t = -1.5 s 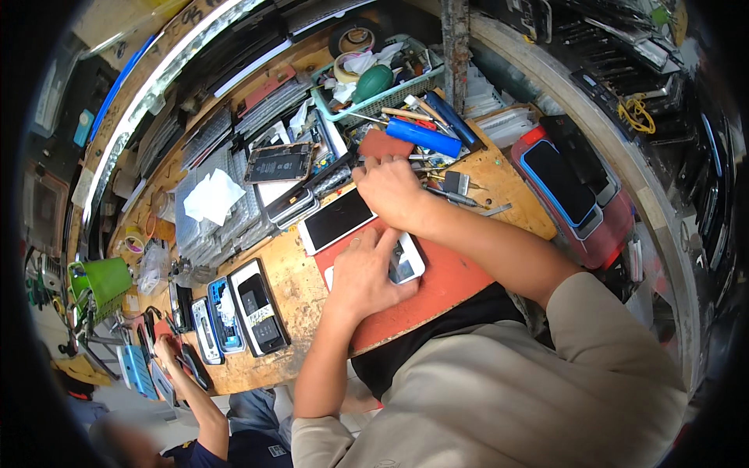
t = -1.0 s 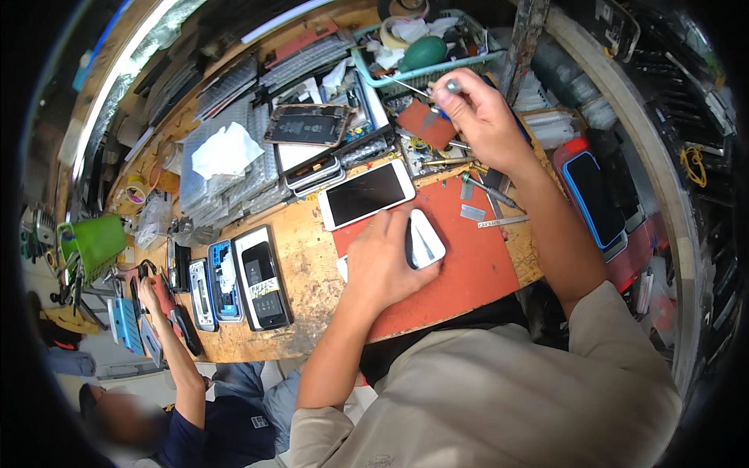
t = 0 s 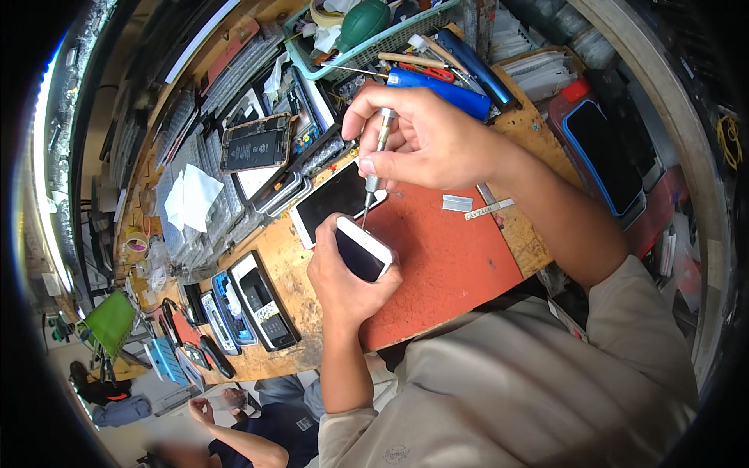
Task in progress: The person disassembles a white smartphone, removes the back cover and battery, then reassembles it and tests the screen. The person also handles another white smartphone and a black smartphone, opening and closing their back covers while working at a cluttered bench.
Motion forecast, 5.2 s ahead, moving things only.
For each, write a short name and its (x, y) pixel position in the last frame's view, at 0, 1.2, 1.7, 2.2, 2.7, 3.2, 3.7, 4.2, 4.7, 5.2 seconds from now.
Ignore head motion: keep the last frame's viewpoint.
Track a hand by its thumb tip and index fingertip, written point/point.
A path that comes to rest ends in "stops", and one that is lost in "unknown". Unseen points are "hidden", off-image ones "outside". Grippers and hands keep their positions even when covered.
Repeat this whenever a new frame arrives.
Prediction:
white smartphone: (362, 252) (361, 252) (364, 250) (388, 247) (321, 271) (326, 270) (343, 267) (352, 267) (356, 256) (360, 263)
silver precision screwdriver: (377, 164) (388, 174) (392, 177) hidden hidden hidden hidden hidden hidden hidden
flat metal pry strip: (489, 209) (489, 209) (489, 209) (489, 209) (489, 209) (489, 209) (492, 223) (409, 323) (324, 319) (305, 275)
left hand: (391, 257)/(343, 217) (391, 257)/(343, 220) (393, 256)/(345, 218) (414, 258)/(370, 218) (363, 262)/(284, 258) (345, 252)/(301, 276) (361, 246)/(308, 265) (372, 252)/(317, 276) (369, 242)/(317, 260) (373, 250)/(322, 278)
right hand: (358, 165)/(352, 145) (392, 153)/(361, 152) (387, 152)/(373, 161) (386, 129)/(371, 126) (388, 147)/(385, 142) (407, 62)/(408, 60) (511, 205)/(516, 198) (391, 273)/(390, 268) (344, 264)/(339, 263) (349, 232)/(351, 224)

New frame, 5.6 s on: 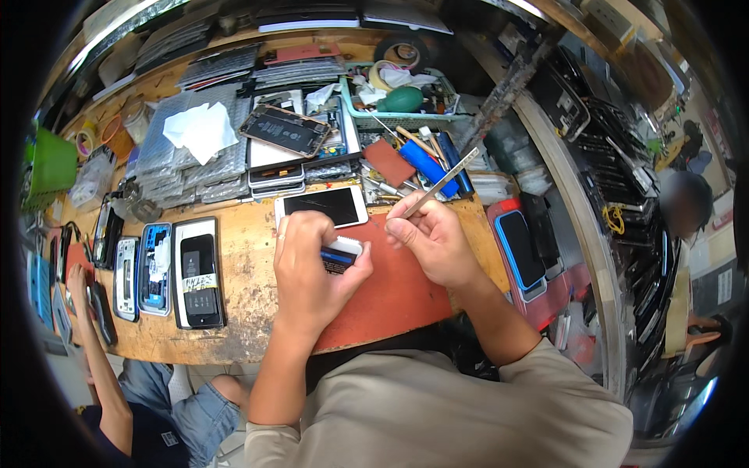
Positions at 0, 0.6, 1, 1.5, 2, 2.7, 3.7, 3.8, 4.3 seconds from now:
white smartphone: (339, 256) (337, 274) stops
flat metal pry strip: (435, 188) (381, 304) (290, 362) (284, 355) (286, 360) (287, 356) (333, 324) (348, 318) (407, 310)
left hand: (357, 254)/(332, 235) (362, 317)/(367, 310) (294, 366)/(309, 367) (296, 363)/(313, 370) (293, 372)/(309, 381) (297, 365)/(309, 364) (302, 313)/(317, 306) (314, 321)/(329, 316) (209, 257)/(184, 243)
right hand: (393, 222)/(392, 218) (419, 292)/(416, 280) (422, 243)/(420, 236) (309, 366)/(293, 358) (314, 368)/(300, 361) (314, 370)/(300, 361) (389, 314)/(378, 298) (393, 320)/(382, 310) (421, 300)/(421, 302)

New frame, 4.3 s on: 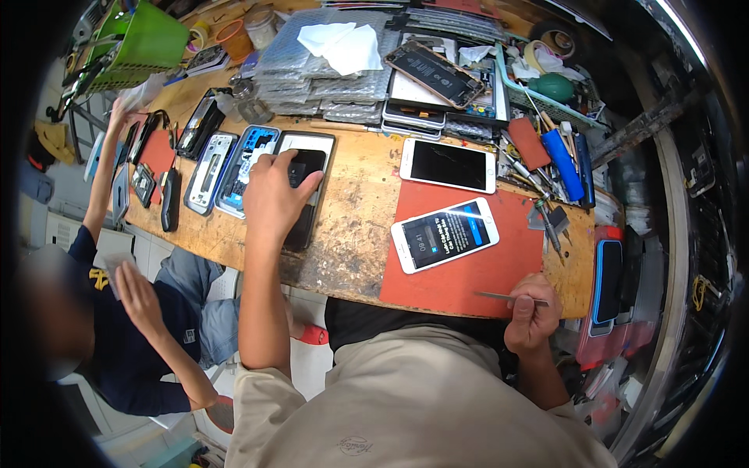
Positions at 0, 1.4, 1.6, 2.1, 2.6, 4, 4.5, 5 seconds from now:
white smartphone: (445, 235) (458, 240) (448, 233) (455, 234) (460, 246) (408, 223) (406, 233) (390, 226)
flat metal pry strip: (510, 298) (565, 268) (569, 273) (568, 261) (572, 256) (465, 270) (452, 281) (442, 290)
left hand: (312, 174)/(288, 154) (463, 260)/(451, 196) (480, 249)/(438, 187) (480, 245)/(444, 187) (488, 254)/(467, 214) (424, 227)/(391, 188) (414, 206)/(398, 204) (362, 174)/(349, 183)
right hand: (517, 293)/(514, 294) (525, 260)/(527, 253) (522, 250)/(531, 246) (505, 237)/(519, 231) (506, 246)/(513, 241) (421, 221)/(434, 228) (418, 235)/(436, 245) (407, 247)/(419, 256)

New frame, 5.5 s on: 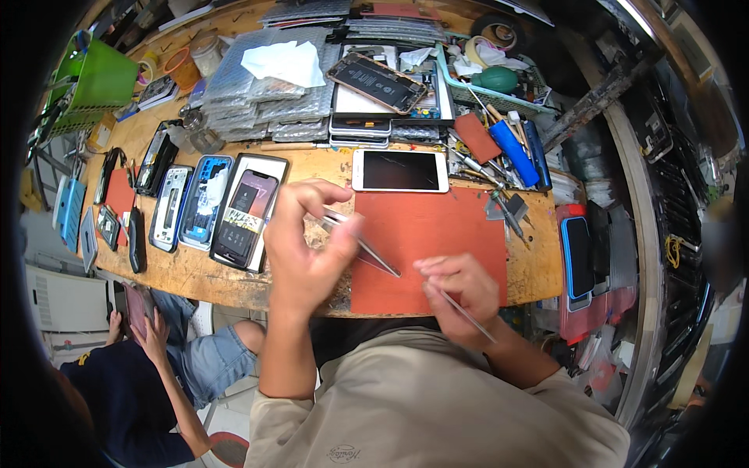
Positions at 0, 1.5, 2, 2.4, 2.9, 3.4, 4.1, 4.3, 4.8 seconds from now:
white smartphone: (360, 243) (416, 234) (387, 258) (399, 266) (402, 266) (400, 263) (402, 263) (405, 279) (406, 279)
flat metal pry strip: (460, 310) (492, 221) (502, 281) (495, 203) (497, 221) stops
left hand: (359, 217)/(320, 219) (407, 276)/(375, 226) (352, 263)/(331, 209) (381, 266)/(347, 213) (402, 286)/(357, 210) (398, 276)/(356, 209) (376, 278)/(343, 231) (341, 297)/(311, 250) (353, 257)/(361, 234)
right hand: (424, 283)/(432, 280) (457, 212)/(442, 208) (465, 262)/(461, 271) (483, 230)/(500, 204) (430, 318)/(418, 264) (430, 305)/(416, 262) (457, 247)/(436, 235) (457, 246)/(435, 229) (467, 241)/(448, 223)

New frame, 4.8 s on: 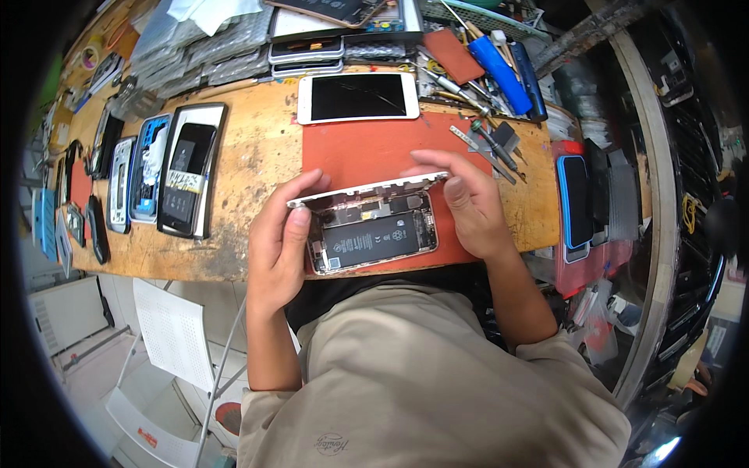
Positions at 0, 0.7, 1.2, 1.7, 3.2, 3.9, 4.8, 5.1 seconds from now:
brass-capped precision screwdriver: hidden hidden hidden hidden hidden hidden (496, 124) (515, 115)
left hand: (301, 208)/(312, 177) (287, 210)/(290, 174) (283, 205)/(285, 166) (281, 204)/(286, 166) (280, 207)/(289, 175) (277, 210)/(276, 180) (333, 246)/(314, 220) (333, 277)/(319, 217)
right hand: (444, 178)/(420, 156) (429, 228)/(435, 220) (415, 260)/(425, 225) (414, 261)/(428, 223) (413, 260)/(426, 224) (439, 225)/(447, 216) (494, 124)/(502, 122) (521, 104)/(529, 97)

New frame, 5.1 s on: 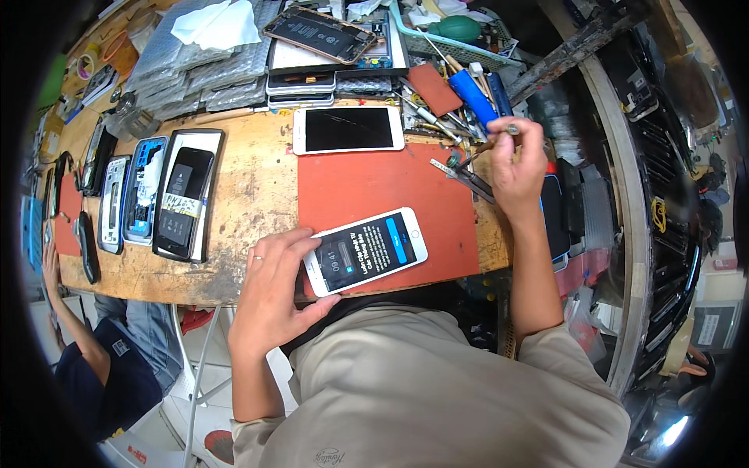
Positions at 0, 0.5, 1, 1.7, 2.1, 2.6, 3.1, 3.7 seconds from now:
brass-capped precision screwdriver: (491, 143) (455, 252) (439, 253) (432, 250) (424, 249) (399, 300) (391, 304) (400, 300)
left hand: (327, 299)/(314, 242) (316, 299)/(316, 234) (319, 300)/(317, 231) (336, 295)/(320, 232) (348, 289)/(321, 231) (349, 290)/(323, 233) (346, 290)/(323, 232) (332, 296)/(317, 234)
right hand: (497, 132)/(504, 125) (436, 247)/(426, 233) (428, 264)/(427, 238) (423, 265)/(425, 225) (412, 267)/(412, 226) (382, 311)/(375, 268) (380, 319)/(372, 274) (387, 315)/(388, 275)

